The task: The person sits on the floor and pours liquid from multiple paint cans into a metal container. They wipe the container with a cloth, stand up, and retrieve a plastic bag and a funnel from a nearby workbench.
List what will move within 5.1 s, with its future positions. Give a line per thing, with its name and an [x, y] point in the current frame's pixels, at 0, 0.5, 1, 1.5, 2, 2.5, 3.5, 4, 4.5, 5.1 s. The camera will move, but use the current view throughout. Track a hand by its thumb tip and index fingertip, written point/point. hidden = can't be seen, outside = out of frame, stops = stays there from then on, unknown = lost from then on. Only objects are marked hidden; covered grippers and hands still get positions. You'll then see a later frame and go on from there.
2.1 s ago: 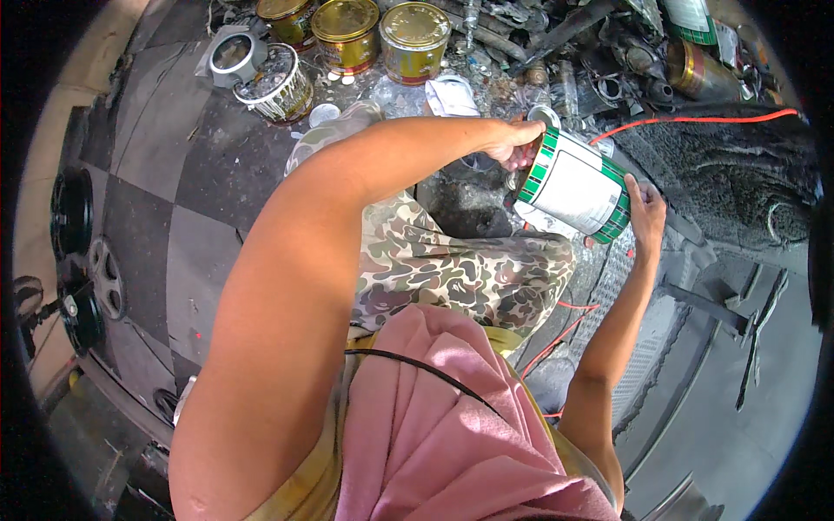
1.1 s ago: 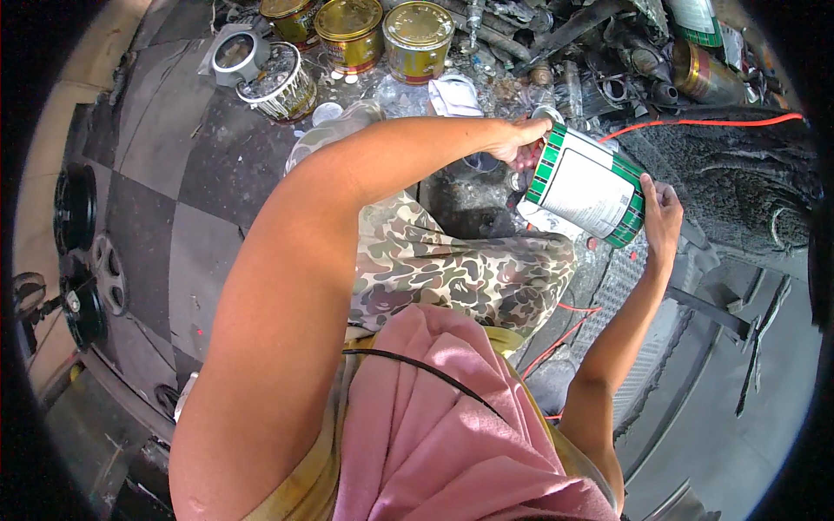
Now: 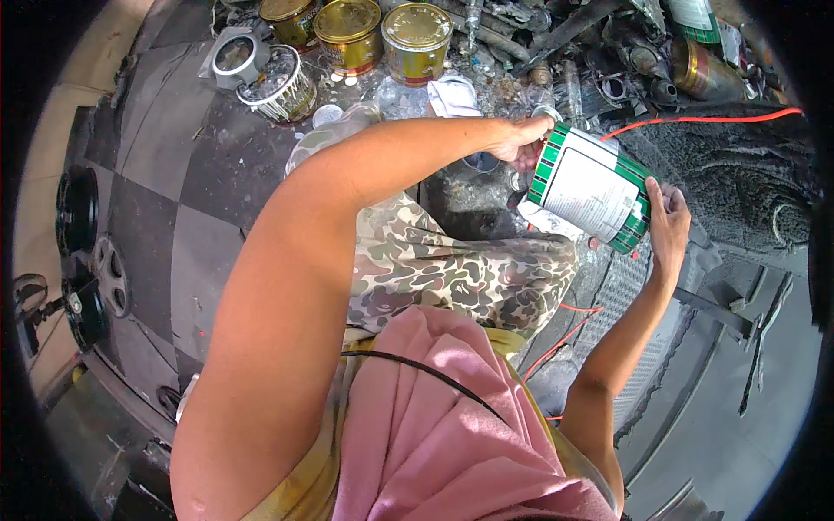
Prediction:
green and white paint can: [592, 186] [587, 187] [584, 191] [582, 193] [578, 194] [516, 197] [411, 149] [389, 89] stops
left hand: [555, 133]/[547, 152] [551, 135]/[543, 149] [550, 137]/[543, 154] [548, 141]/[537, 155] [546, 139]/[536, 154] [525, 154]/[512, 168] [415, 146]/[408, 141] [396, 93]/[377, 89] [389, 85]/[375, 79] [394, 79]/[389, 67]
right hand: [652, 181]/[655, 201] [649, 183]/[654, 207] [647, 189]/[650, 209] [643, 193]/[646, 215] [636, 200]/[637, 216] [576, 215]/[561, 233] [477, 129]/[485, 120] [485, 152]/[488, 150] stops

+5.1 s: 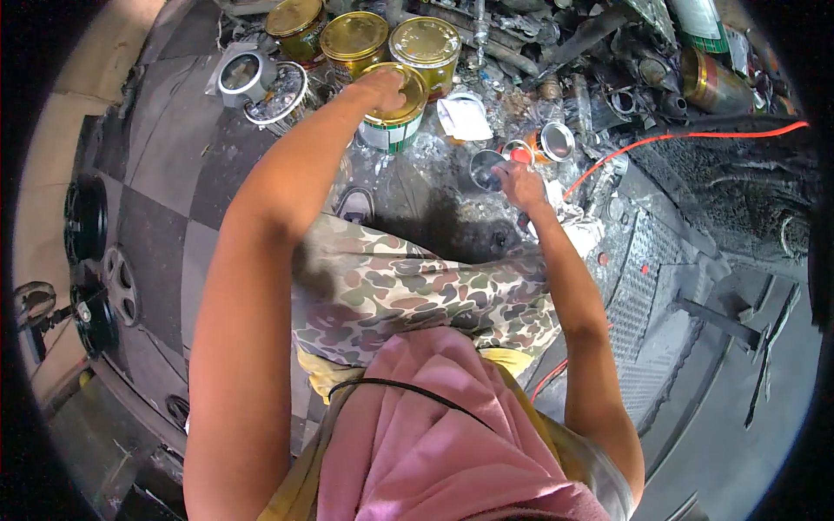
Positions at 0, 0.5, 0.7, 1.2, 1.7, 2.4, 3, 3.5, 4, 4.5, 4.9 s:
crumpled white paper strainer: [464, 117] [464, 117] [464, 117] [464, 117] [464, 117] [464, 117] [464, 117] [464, 117] [464, 117] [466, 123] [477, 75]
left hand: [400, 98]/[394, 86] [401, 100]/[392, 86] [402, 100]/[394, 87] [398, 102]/[391, 90] [396, 101]/[388, 91] [396, 102]/[387, 96] [399, 102]/[388, 97] [402, 101]/[394, 99] [430, 127]/[446, 126] [449, 121]/[453, 114] [456, 72]/[454, 72]
right hand: [493, 170]/[495, 166] [493, 176]/[496, 177] [495, 174]/[497, 175] [496, 174]/[496, 173] [492, 170]/[493, 169] [492, 172]/[493, 171] [490, 172]/[493, 171] [490, 172]/[492, 171] [496, 176]/[497, 176] [545, 177]/[540, 174] [529, 181]/[526, 179]

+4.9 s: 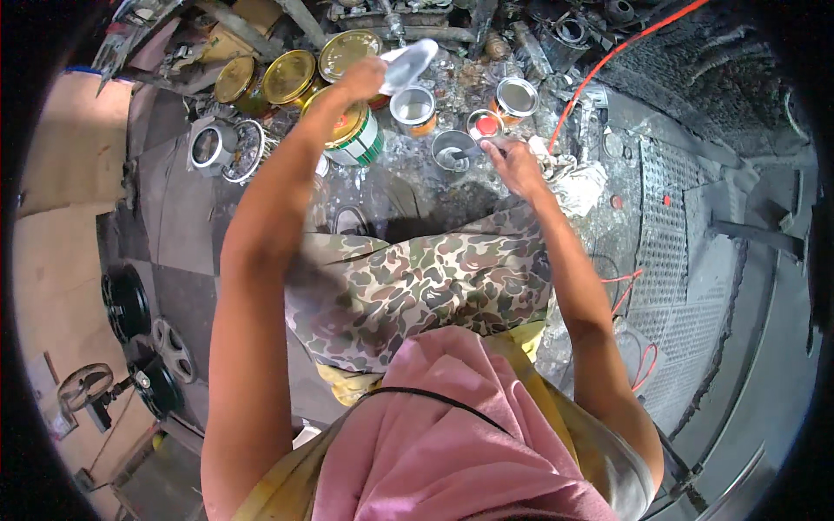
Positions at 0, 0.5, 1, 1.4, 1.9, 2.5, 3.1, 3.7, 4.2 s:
crumpled white paper strainer: [407, 65] [286, 76] [398, 399] [458, 503] [503, 481] stops
left hand: [382, 71]/[384, 72] [262, 86]/[270, 94] outside/[266, 515] [463, 506]/[470, 510] [488, 491]/[491, 488] [468, 515]/[470, 513] [389, 407]/[363, 409] [373, 391]/[354, 373] [415, 373]/[400, 355]
right hand: [487, 145]/[488, 144] [489, 129]/[500, 124] [442, 161]/[440, 155] [457, 213]/[462, 204] [421, 331]/[422, 319] [400, 267]/[408, 263] [478, 231]/[480, 224] [492, 241]/[495, 236] [329, 311]/[341, 303]

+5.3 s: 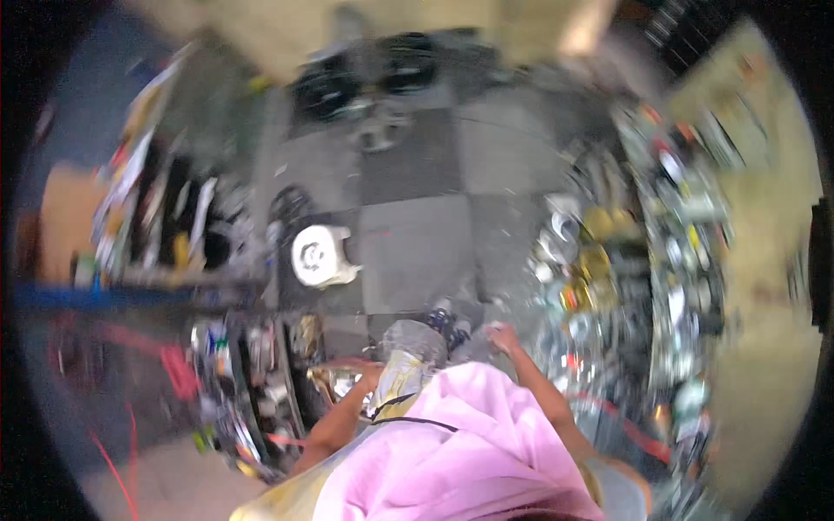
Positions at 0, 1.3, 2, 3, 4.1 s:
left hand: [388, 371]/[389, 369] [285, 319]/[289, 321] [229, 366]/[228, 368] [236, 280]/[241, 282] [254, 162]/[257, 168]
right hand: [483, 330]/[485, 333] [336, 249]/[342, 252] [362, 241]/[368, 244] [341, 236]/[346, 241] [420, 156]/[420, 160]

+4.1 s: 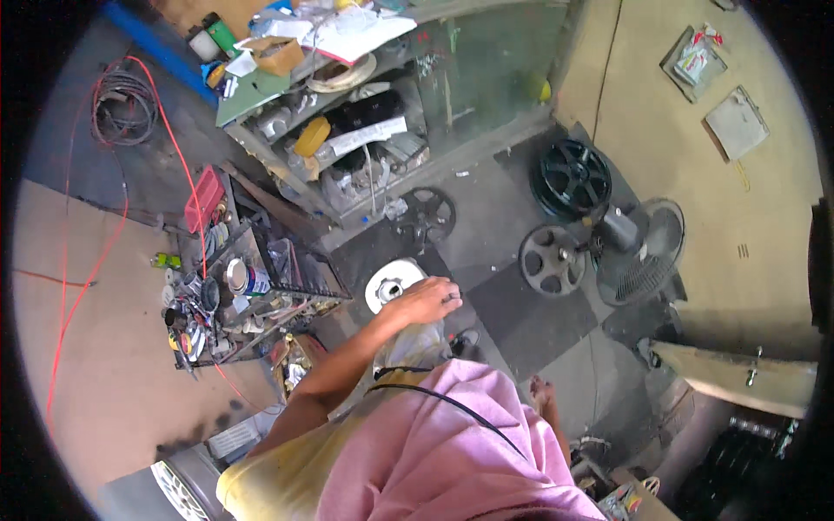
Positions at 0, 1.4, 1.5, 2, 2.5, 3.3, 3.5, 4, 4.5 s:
clear plastic bag of paper funnels: [289, 22] [260, 45] [264, 44] [277, 20] outside [502, 31] [505, 49] [535, 38] [539, 53]
left hand: [454, 302]/[449, 299] [241, 24]/[233, 29] [242, 26]/[237, 32] [264, 5]/[265, 5] outside [523, 79]/[502, 46] [513, 80]/[492, 32] [520, 70]/[513, 24] [517, 73]/[527, 30]
right hand: [528, 375]/[525, 374] [530, 262]/[528, 264] [531, 260]/[530, 264] [533, 245]/[533, 249] [468, 114]/[474, 107] [499, 76]/[517, 51] [542, 71]/[551, 52] [559, 54]/[561, 47] [542, 63]/[550, 69]

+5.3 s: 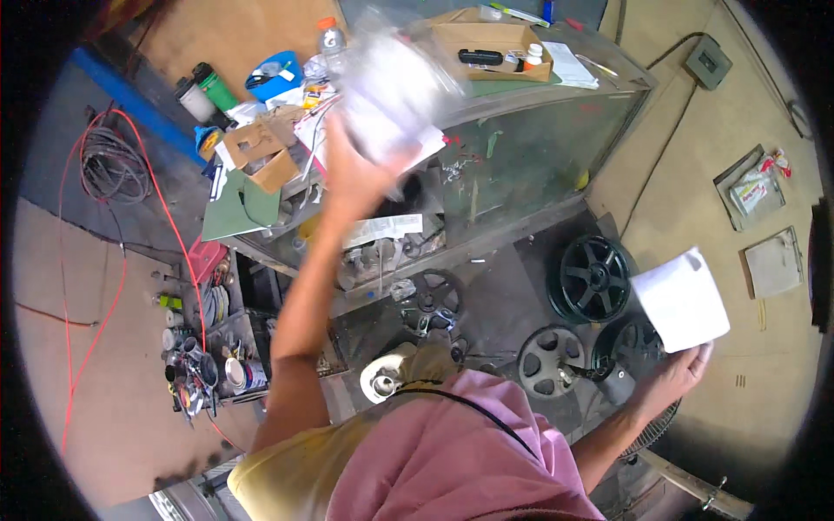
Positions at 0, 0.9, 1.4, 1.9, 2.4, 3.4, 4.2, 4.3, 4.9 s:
white paper funnel: [680, 301] [613, 476] outside outside outside outside outside outside outside
left hand: [412, 152]/[359, 107] [583, 489]/[646, 473] outside outside outside outside outside outside outside
right hand: [697, 338]/[696, 321] [601, 488]/[601, 490] outside outside outside outside outside outside outside

